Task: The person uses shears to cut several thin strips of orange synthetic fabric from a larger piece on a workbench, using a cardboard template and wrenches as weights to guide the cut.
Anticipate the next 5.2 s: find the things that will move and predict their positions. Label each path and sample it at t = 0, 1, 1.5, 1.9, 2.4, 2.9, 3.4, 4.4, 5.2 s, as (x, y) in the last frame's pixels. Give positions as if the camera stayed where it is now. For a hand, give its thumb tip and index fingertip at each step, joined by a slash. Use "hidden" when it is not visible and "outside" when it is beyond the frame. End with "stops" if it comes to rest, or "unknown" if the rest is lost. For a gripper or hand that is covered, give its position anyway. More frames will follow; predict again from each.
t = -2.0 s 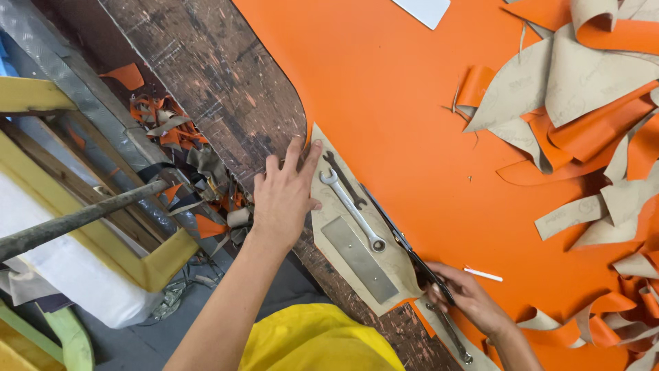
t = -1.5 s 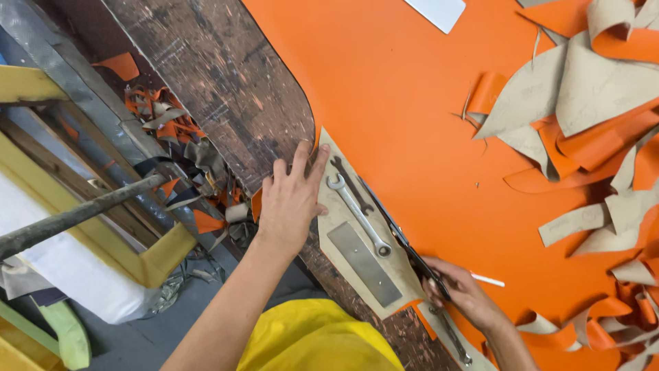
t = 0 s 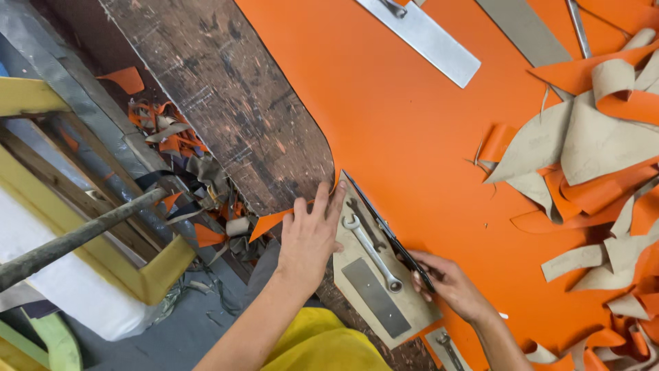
black metal shears: (390, 237) (459, 249) (503, 353) outside outside outside outside outside outside
thin orange strip with a triangular end: (273, 218) (273, 218) (258, 190) hidden hidden hidden hidden hidden hidden
left hand: (335, 251)/(339, 182) (215, 202)/(217, 188) (226, 222)/(220, 209) (220, 237)/(213, 221) (409, 365)/(414, 353) outside outside outside outside
right hand: (421, 271)/(404, 253) (467, 301)/(452, 282) outside outside outside outside outside outside outside

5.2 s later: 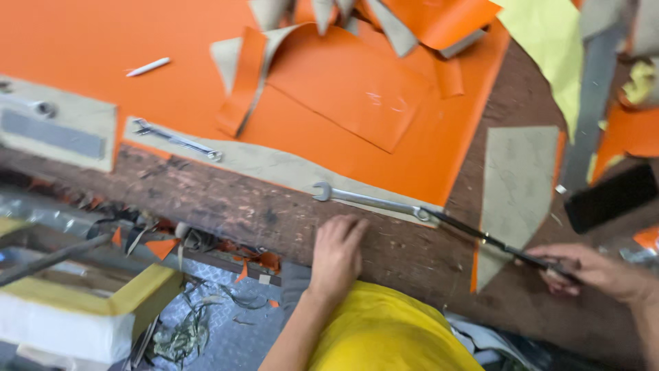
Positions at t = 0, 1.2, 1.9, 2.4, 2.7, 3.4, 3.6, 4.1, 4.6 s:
black metal shears: (492, 241) (234, 175) (228, 171) (211, 163) (208, 166) (188, 162) (236, 161) (363, 169) (500, 243)
L-shaped thin orange strip: (140, 147) (140, 147) (139, 146) (137, 144) (137, 146) (138, 155) (154, 202) hidden hidden
left hand: (353, 243)/(361, 221) (160, 160)/(171, 161) (160, 156)/(170, 158) (159, 157)/(169, 158) (159, 161)/(169, 161) (163, 173)/(172, 173) (168, 232)/(176, 236) (237, 189)/(232, 172) (375, 227)/(383, 207)
right hand: (554, 278)/(521, 256) (262, 189)/(259, 191) (257, 185)/(252, 181) (238, 180)/(234, 175) (231, 179)/(231, 173) (222, 171)/(217, 168) (264, 168)/(256, 167) (402, 201)/(393, 192) (565, 275)/(531, 261)

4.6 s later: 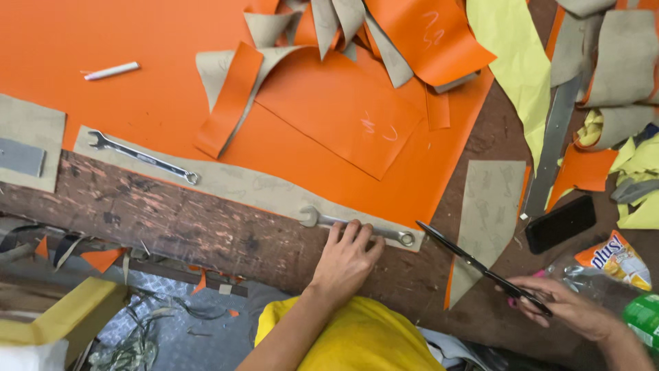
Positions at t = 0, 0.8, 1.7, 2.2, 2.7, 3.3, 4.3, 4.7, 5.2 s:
black metal shears: (476, 264) (471, 250) (467, 243) (455, 237) (445, 236) (431, 232) (402, 222) (391, 219) (385, 217)
left hand: (369, 255)/(377, 235) (382, 268)/(398, 239) (383, 267)/(396, 240) (383, 268)/(394, 241) (384, 269)/(392, 242) (384, 270)/(391, 242) (381, 268)/(386, 243) (378, 268)/(384, 244) (307, 224)/(295, 202)
right hand: (534, 296)/(502, 280) (522, 278)/(493, 258) (511, 264)/(490, 249) (505, 261)/(483, 245) (499, 259)/(474, 245) (484, 258)/(458, 243) (452, 245)/(431, 232) (436, 245)/(417, 232) (431, 239)/(411, 230)

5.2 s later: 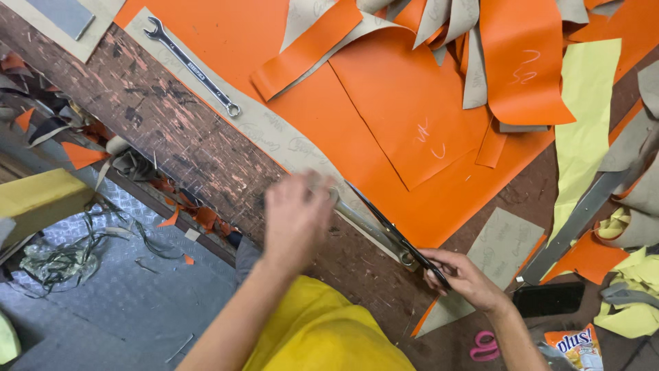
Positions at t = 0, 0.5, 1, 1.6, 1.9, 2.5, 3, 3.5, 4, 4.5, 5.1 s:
black metal shears: (395, 233) (386, 225) (382, 222) (373, 207) (370, 203) (358, 182) (351, 170) (341, 161) (336, 156) (333, 153) (321, 144)
left hand: (331, 209)/(332, 183) (302, 187)/(273, 144) (304, 182)/(270, 142) (303, 181)/(263, 132) (303, 182)/(262, 132) (302, 180)/(263, 131) (300, 178)/(262, 129) (299, 178)/(260, 130) (293, 175)/(261, 128) (257, 150)/(228, 107) (190, 91)/(134, 38)
right hand: (433, 272)/(415, 255) (420, 262)/(405, 247) (412, 258)/(395, 248) (405, 244)/(387, 235) (403, 237)/(387, 228) (399, 216)/(384, 204) (393, 202)/(379, 191) (387, 191)/(371, 186) (375, 184)/(362, 180) (372, 183)/(361, 177) (359, 173)/(349, 165)

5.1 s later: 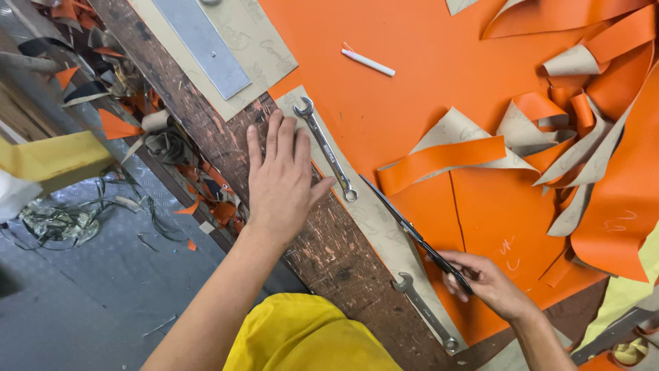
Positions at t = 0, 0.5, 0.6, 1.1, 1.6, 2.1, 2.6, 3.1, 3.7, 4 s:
black metal shears: (410, 229) (403, 224) (404, 226) (394, 221) (378, 204) (367, 187) (356, 172) (344, 156) stops
left hand: (332, 182)/(301, 129) (332, 178)/(305, 111) (331, 179)/(295, 109) (330, 179)/(284, 107) stops
right hand: (448, 275)/(433, 257) (439, 272)/(424, 252) (437, 272)/(422, 252) (425, 270)/(412, 248) (406, 256)/(396, 238) (392, 244)/(383, 224) (387, 223)/(375, 202) (372, 212)/(361, 192) stops

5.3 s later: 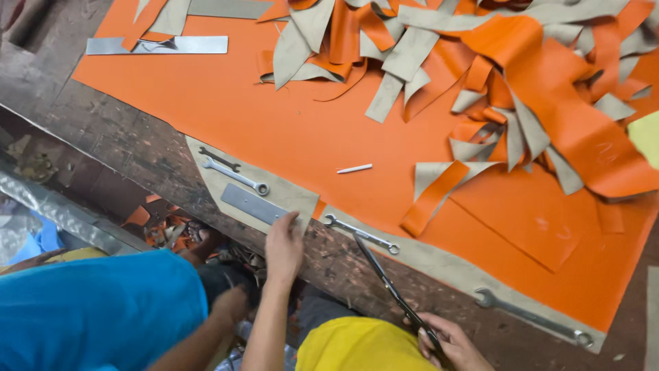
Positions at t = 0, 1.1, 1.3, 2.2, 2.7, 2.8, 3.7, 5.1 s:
black metal shears: (395, 292) (299, 277) (296, 263) (295, 259) (299, 258) (299, 257) (306, 257) (372, 254)
small orange fabric tab: (319, 209) (320, 202) (321, 202) (317, 208) (316, 209) (315, 209) (316, 209) (284, 222)
left hand: (294, 226)/(294, 212) (314, 207)/(316, 199) (314, 207)/(313, 210) (310, 213)/(308, 217) (309, 212)/(307, 216) (309, 212)/(307, 215) (307, 212)/(305, 215) (278, 223)/(271, 220)
right hand: (424, 332)/(412, 319) (279, 311)/(276, 301) (276, 301)/(275, 287) (273, 291)/(276, 279) (274, 304)/(282, 280) (274, 304)/(283, 280) (284, 300)/(289, 283) (367, 304)/(372, 283)

